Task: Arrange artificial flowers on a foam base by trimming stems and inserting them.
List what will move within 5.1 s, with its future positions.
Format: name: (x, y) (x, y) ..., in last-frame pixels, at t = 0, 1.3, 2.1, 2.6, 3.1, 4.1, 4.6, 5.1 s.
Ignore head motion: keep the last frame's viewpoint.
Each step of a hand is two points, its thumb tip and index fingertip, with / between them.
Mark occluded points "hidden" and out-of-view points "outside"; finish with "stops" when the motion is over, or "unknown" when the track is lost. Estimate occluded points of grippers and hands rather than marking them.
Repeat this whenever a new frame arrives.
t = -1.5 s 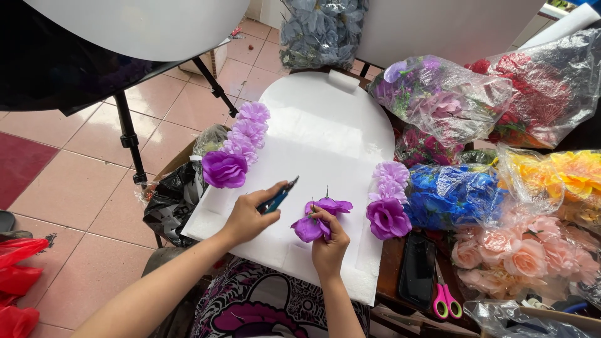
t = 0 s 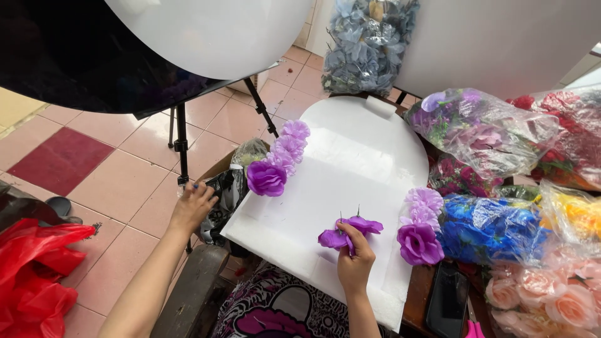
blue-handled wire cutters: (194, 187) (328, 248) stops
purple artificial rose: (335, 239) (451, 195) (462, 187) (419, 238) (450, 240) (421, 189) stops
lilac artificial carnation: (424, 202) (421, 195) (435, 199) (426, 224) (416, 251) stops
left hand: (193, 204)/(210, 194) (333, 266)/(338, 231) (332, 265)/(334, 231) stops
right hand: (342, 243)/(339, 223) (451, 200)/(450, 195) (462, 195)/(456, 192) (418, 248)/(409, 250) (445, 230)/(443, 233) (421, 197)/(428, 188) stops

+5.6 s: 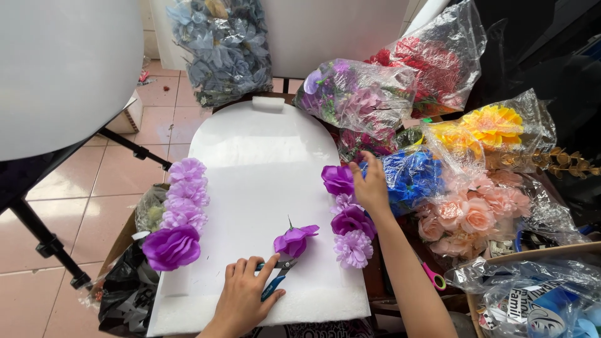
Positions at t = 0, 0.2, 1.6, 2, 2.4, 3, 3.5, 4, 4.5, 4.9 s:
blue-handled wire cutters: (276, 276) (277, 278) (303, 302) (302, 309) (306, 307) (297, 299) (292, 305) (270, 288) (262, 260) (272, 260)
purple artificial rose: (294, 240) (294, 240) (209, 151) (251, 195) (227, 162) (283, 171) (337, 232) (313, 244) (297, 257) (294, 258)
lilac artificial carnation: (188, 172) (188, 172) (179, 160) (268, 254) stops
left hand: (284, 287)/(277, 253) (284, 290)/(278, 255) (291, 301)/(301, 293) (290, 304)/(301, 291) (292, 300)/(305, 290) (296, 313)/(307, 278) (283, 320)/(300, 286) (273, 310)/(278, 272) (268, 294)/(255, 236) (269, 293)/(268, 244)
right hand: (349, 165)/(360, 155) (325, 228)/(316, 207) (206, 155)/(202, 164) (256, 194)/(247, 204) (224, 162)/(218, 162) (284, 171)/(273, 154) (335, 238)/(331, 214) (323, 253)/(311, 229) (296, 254)/(299, 252) (288, 262)/(296, 245)

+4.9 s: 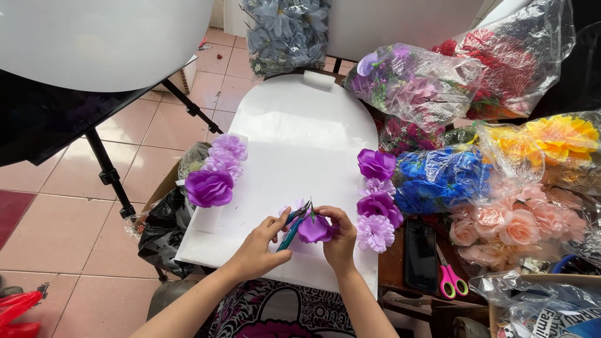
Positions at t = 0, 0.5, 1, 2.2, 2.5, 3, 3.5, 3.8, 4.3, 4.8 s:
blue-handled wire cutters: (294, 224) (290, 223) (293, 227) (294, 229) (294, 227) (267, 195) (151, 208) (167, 237) (151, 231) (209, 219)
purple artificial rose: (315, 228) (314, 230) (313, 227) (313, 227) (313, 227) (308, 230) (310, 227) (309, 228) (312, 225) (328, 209)
left hand: (287, 254)/(292, 209) (284, 250)/(292, 208) (283, 256)/(295, 211) (284, 251)/(297, 212) (285, 249)/(297, 214) (270, 216)/(261, 180) (153, 229)/(148, 197) (166, 254)/(163, 230) (146, 249)/(143, 220) (209, 232)/(197, 212)
right hand: (309, 229)/(320, 214) (313, 228)/(320, 216) (310, 228)/(317, 213) (309, 227)/(316, 207) (311, 229)/(316, 209) (309, 227)/(311, 214) (310, 230)/(315, 211) (313, 233)/(315, 213) (316, 227)/(313, 211) (331, 207)/(326, 193)

